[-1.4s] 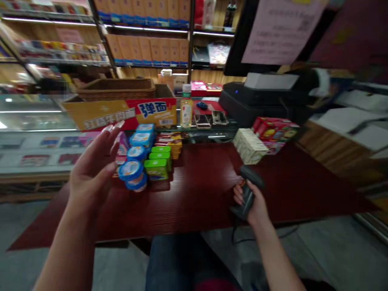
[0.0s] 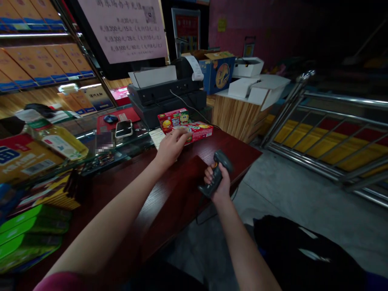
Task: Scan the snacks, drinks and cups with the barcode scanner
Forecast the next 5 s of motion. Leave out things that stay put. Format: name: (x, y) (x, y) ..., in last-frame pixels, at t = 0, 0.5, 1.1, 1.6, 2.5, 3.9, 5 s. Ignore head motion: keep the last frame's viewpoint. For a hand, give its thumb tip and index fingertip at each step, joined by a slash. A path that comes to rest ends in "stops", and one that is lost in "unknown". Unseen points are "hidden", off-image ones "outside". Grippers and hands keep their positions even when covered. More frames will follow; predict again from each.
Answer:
black barcode scanner: (216, 174) (216, 175) (176, 202) (112, 246) (117, 238) (209, 170) (143, 217)
red snack box: (195, 132) (192, 145) outside outside outside hidden outside
red snack box: (173, 119) (173, 119) (173, 119) (173, 119) (173, 119) (177, 121) (103, 205)
left hand: (183, 141)/(192, 136) (184, 155)/(190, 150) outside unknown
right hand: (217, 163)/(215, 167) (217, 162)/(214, 170) (171, 195)/(172, 196) (95, 245)/(110, 236) (107, 233)/(116, 228) (207, 159)/(206, 163) (133, 207)/(138, 213)

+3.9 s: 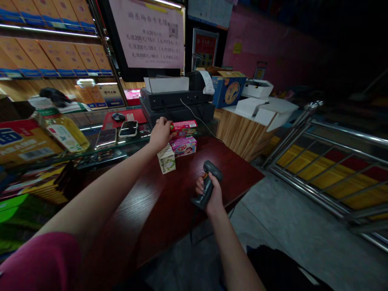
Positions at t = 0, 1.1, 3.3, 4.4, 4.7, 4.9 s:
black barcode scanner: (207, 185) (129, 228) (142, 222) (201, 190) stops
red snack box: (182, 129) (100, 199) outside outside stops
left hand: (174, 134)/(173, 123) (71, 223)/(73, 210) outside (139, 193)/(142, 171) (181, 153)/(179, 142) (184, 151)/(181, 143)
right hand: (207, 173)/(206, 177) (121, 214)/(125, 222) (143, 208)/(145, 209) (201, 178)/(201, 181) stops

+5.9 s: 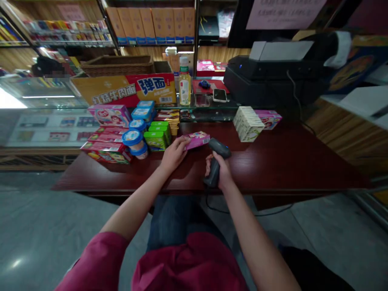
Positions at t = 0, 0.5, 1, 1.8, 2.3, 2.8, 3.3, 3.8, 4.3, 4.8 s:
black barcode scanner: (215, 163) (215, 164) (217, 166) (218, 164) (271, 160) (295, 159) (298, 162) (254, 160) (219, 161) (223, 164)
pink snack box: (196, 141) (193, 138) (98, 121) (104, 122) (102, 118) stops
pink snack box: (270, 120) (270, 120) (270, 120) (270, 120) (270, 120) (265, 120) (285, 122) (208, 134) (195, 141) (179, 134)
left hand: (186, 150)/(190, 141) (184, 149)/(188, 140) (75, 132)/(66, 115) (92, 121)/(95, 114) (177, 144)/(195, 133) (263, 123)/(261, 115) (281, 123)/(284, 117) (200, 141)/(204, 132) (188, 148)/(191, 139) (160, 146)/(163, 132)
right hand: (213, 152)/(210, 158) (214, 153)/(209, 159) (212, 156)/(212, 160) (213, 156)/(213, 159) (274, 148)/(270, 153) (300, 147)/(292, 152) (306, 150)/(296, 154) (255, 148)/(249, 153) (215, 150)/(211, 158) (219, 153)/(217, 158)

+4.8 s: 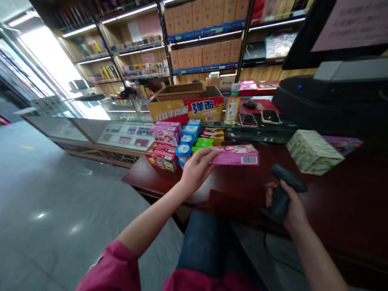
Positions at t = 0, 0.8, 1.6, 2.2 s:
black barcode scanner: (281, 195) (279, 194) (296, 194) outside
pink snack box: (235, 155) (160, 140) (166, 134) hidden
left hand: (213, 163)/(219, 150) (149, 136)/(151, 131) (172, 145)/(178, 131) (336, 153)/(332, 143)
right hand: (276, 181)/(270, 186) (274, 183)/(274, 185) (297, 180)/(290, 186) outside

